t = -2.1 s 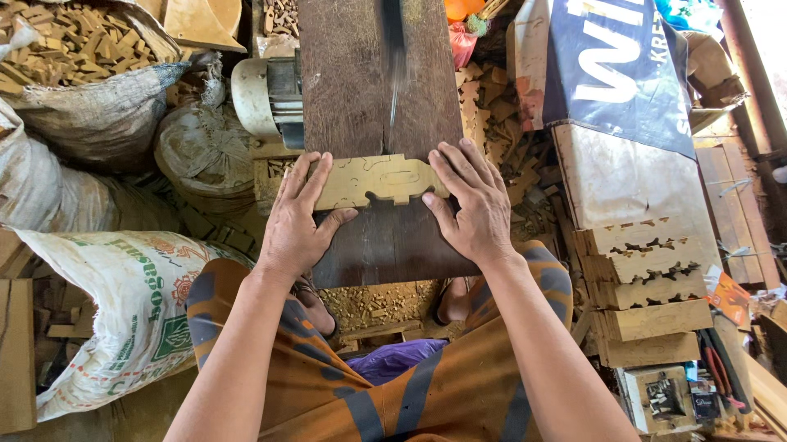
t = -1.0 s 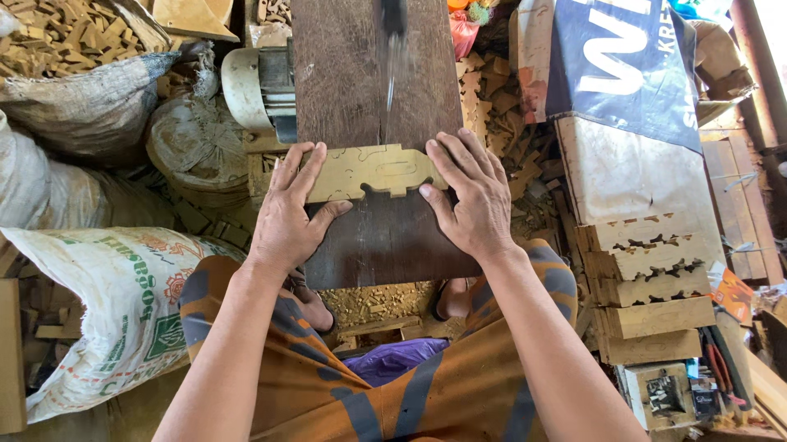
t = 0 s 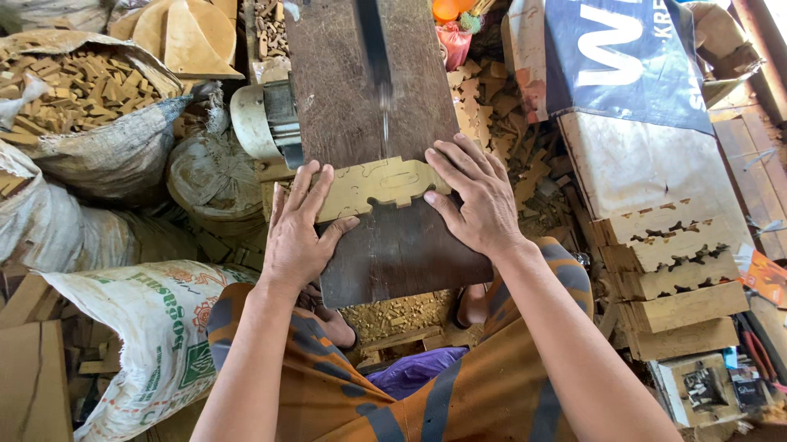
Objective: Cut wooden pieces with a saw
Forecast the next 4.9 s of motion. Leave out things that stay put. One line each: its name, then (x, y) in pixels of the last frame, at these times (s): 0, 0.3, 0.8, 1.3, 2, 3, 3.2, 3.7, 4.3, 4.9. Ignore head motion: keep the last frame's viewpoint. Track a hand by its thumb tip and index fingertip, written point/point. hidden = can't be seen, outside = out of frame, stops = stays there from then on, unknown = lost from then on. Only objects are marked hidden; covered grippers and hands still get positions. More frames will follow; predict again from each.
patterned wooden board: (373, 187) (383, 189) (398, 180) (402, 170) (402, 162) (403, 153) (401, 152) (404, 149) (406, 158) (402, 158)
left hand: (358, 219)/(330, 168) (358, 239)/(340, 182) (358, 245)/(366, 208) (374, 245)/(372, 219) (409, 246)/(396, 225) (418, 228)/(407, 213) (413, 227)/(404, 215) (406, 233)/(399, 213) (376, 225)/(371, 211) (364, 220)/(364, 203)
right hand: (425, 195)/(427, 152) (429, 188)/(423, 147) (430, 157)/(404, 127) (396, 136)/(380, 120) (379, 129)/(352, 112) (368, 122)/(340, 105) (374, 122)/(344, 102) (379, 118)/(360, 102) (390, 125)/(397, 103) (392, 117)/(400, 94)

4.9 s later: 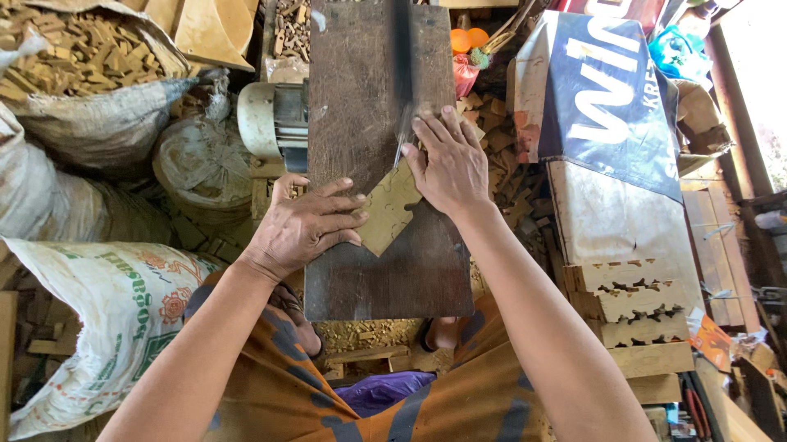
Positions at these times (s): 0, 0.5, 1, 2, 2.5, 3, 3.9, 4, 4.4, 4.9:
patterned wooden board: (407, 183) (409, 178) (407, 169) (392, 157) (375, 155) (362, 163) (366, 179) (368, 179) (367, 178) (361, 177)
left hand: (362, 238)/(363, 221) (366, 240)/(366, 222) (392, 244)/(383, 225) (336, 168)/(377, 141) (334, 169)/(361, 159) (340, 181)/(347, 168) (343, 209)/(338, 200) (344, 213)/(342, 200) (351, 220)/(345, 206) (341, 210)/(343, 193)
right hand: (404, 142)/(414, 121) (402, 140)/(409, 111) (378, 135)/(378, 109) (381, 239)/(408, 210) (415, 228)/(419, 194) (425, 217)/(419, 181) (428, 186)/(409, 161) (427, 183)/(406, 160) stops

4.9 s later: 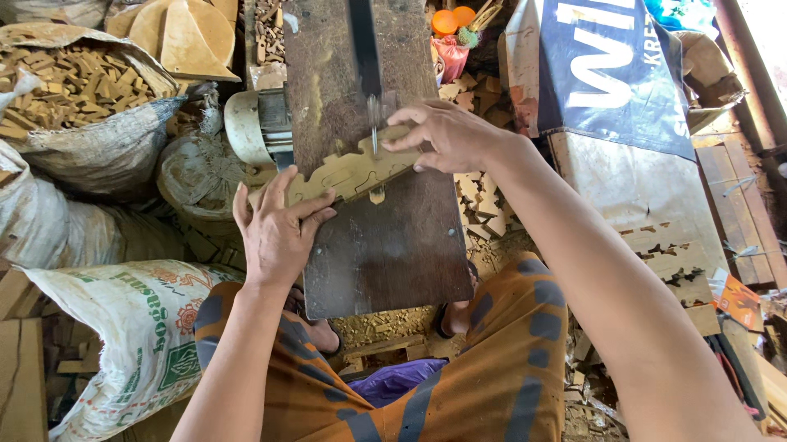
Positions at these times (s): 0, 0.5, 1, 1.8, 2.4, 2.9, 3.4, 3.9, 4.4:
patterned wooden board: (347, 174) (345, 161) (361, 146) (363, 143) (417, 127) (446, 290) (373, 280) (333, 224) (329, 211)
left hand: (331, 208)/(332, 192) (337, 180)/(332, 169) (371, 161)/(356, 136) (368, 156)/(349, 135) (358, 168)/(353, 160) outside (169, 391)/(166, 377) (312, 253)/(263, 204) (302, 238)/(261, 194)
right hand: (413, 168)/(391, 149) (419, 186)/(410, 157) (407, 215)/(413, 186) (413, 204)/(413, 171) (451, 194)/(466, 156) (505, 359)/(521, 328) (447, 317)/(444, 289) (404, 242)/(403, 202) (398, 228)/(398, 188)

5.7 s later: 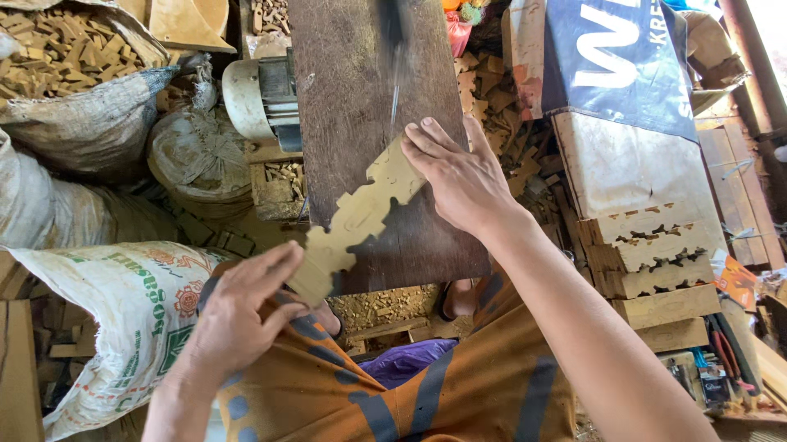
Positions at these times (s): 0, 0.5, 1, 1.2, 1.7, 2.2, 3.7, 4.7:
patterned wooden board: (360, 215) (398, 217) (423, 213) (425, 210) (424, 205) (425, 201) (446, 152) (451, 126)
left hand: (303, 311)/(298, 246) (385, 319)/(366, 286) (449, 308)/(425, 265) (453, 303)/(431, 261) (446, 297)/(430, 256) (456, 291)/(434, 252) (372, 141)/(371, 153) (371, 149)/(367, 148)
right hand: (445, 178)/(403, 142) (439, 163)/(398, 130) (436, 153)/(393, 125) (437, 153)/(393, 123) (433, 146)/(392, 122) (383, 205)/(388, 114) (423, 176)/(423, 128) (430, 145)/(425, 109)

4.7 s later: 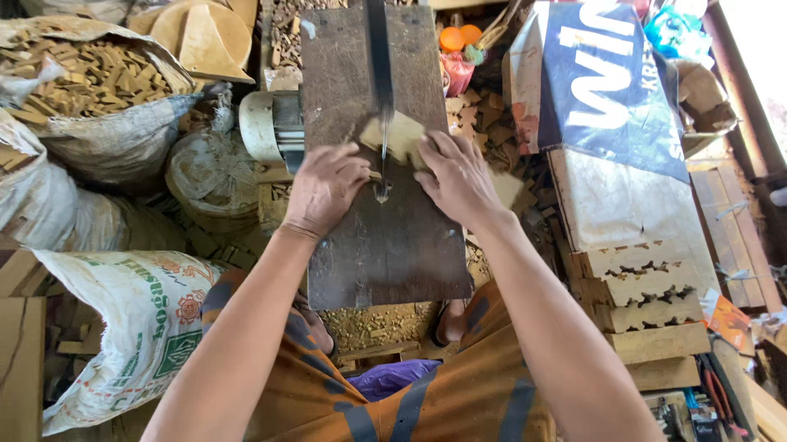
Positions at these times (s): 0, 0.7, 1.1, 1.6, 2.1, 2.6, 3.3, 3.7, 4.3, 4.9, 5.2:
patterned wooden board: (440, 160) (458, 244) (431, 226) (430, 204) (429, 199) (430, 194) (425, 168) (417, 155) (406, 142) (396, 137) (397, 137)
left hand: (368, 177)/(363, 176) (185, 440)/(181, 415) (357, 269)/(330, 210) (376, 236)/(357, 183) (377, 232)/(358, 180) (379, 229)/(358, 180) (389, 228)/(369, 198) (405, 243)/(377, 204) (366, 161)/(361, 144) (395, 155)/(384, 124) (394, 156)/(388, 128)
right hand: (420, 176)/(417, 143) (446, 266)/(434, 238) (421, 252)/(417, 208) (417, 228)/(411, 186) (415, 225)/(411, 182) (413, 217)/(410, 176) (368, 228)/(406, 159) (388, 232)/(397, 151) (408, 227)/(389, 154) (406, 212)/(401, 164) (405, 210)/(410, 185)

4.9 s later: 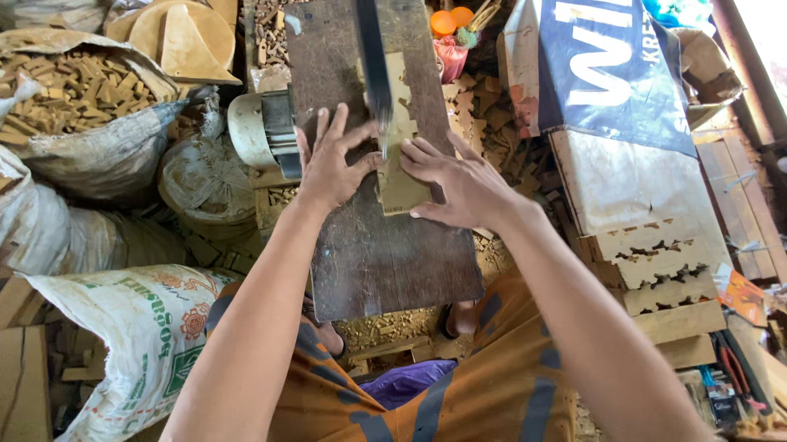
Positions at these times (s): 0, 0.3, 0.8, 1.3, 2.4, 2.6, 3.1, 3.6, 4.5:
patterned wooden board: (393, 133) (395, 132) (392, 127) (383, 126) (335, 146) (328, 150) (325, 153) (341, 119) (386, 279)
left hand: (394, 151)/(380, 120) (393, 152)/(385, 123) (390, 146)/(384, 119) (392, 151)/(376, 115) (385, 167)/(366, 130) (381, 167)/(358, 131) (377, 164)/(354, 131) (330, 141)/(318, 123) (211, 311)/(218, 290)
right hand: (409, 212)/(400, 161) (408, 209)/(412, 182) (381, 209)/(407, 168) (386, 207)/(406, 163) (405, 192)/(388, 147) (408, 191)/(386, 151) (398, 188)/(381, 147) (412, 165)/(396, 127) (467, 328)/(450, 282)

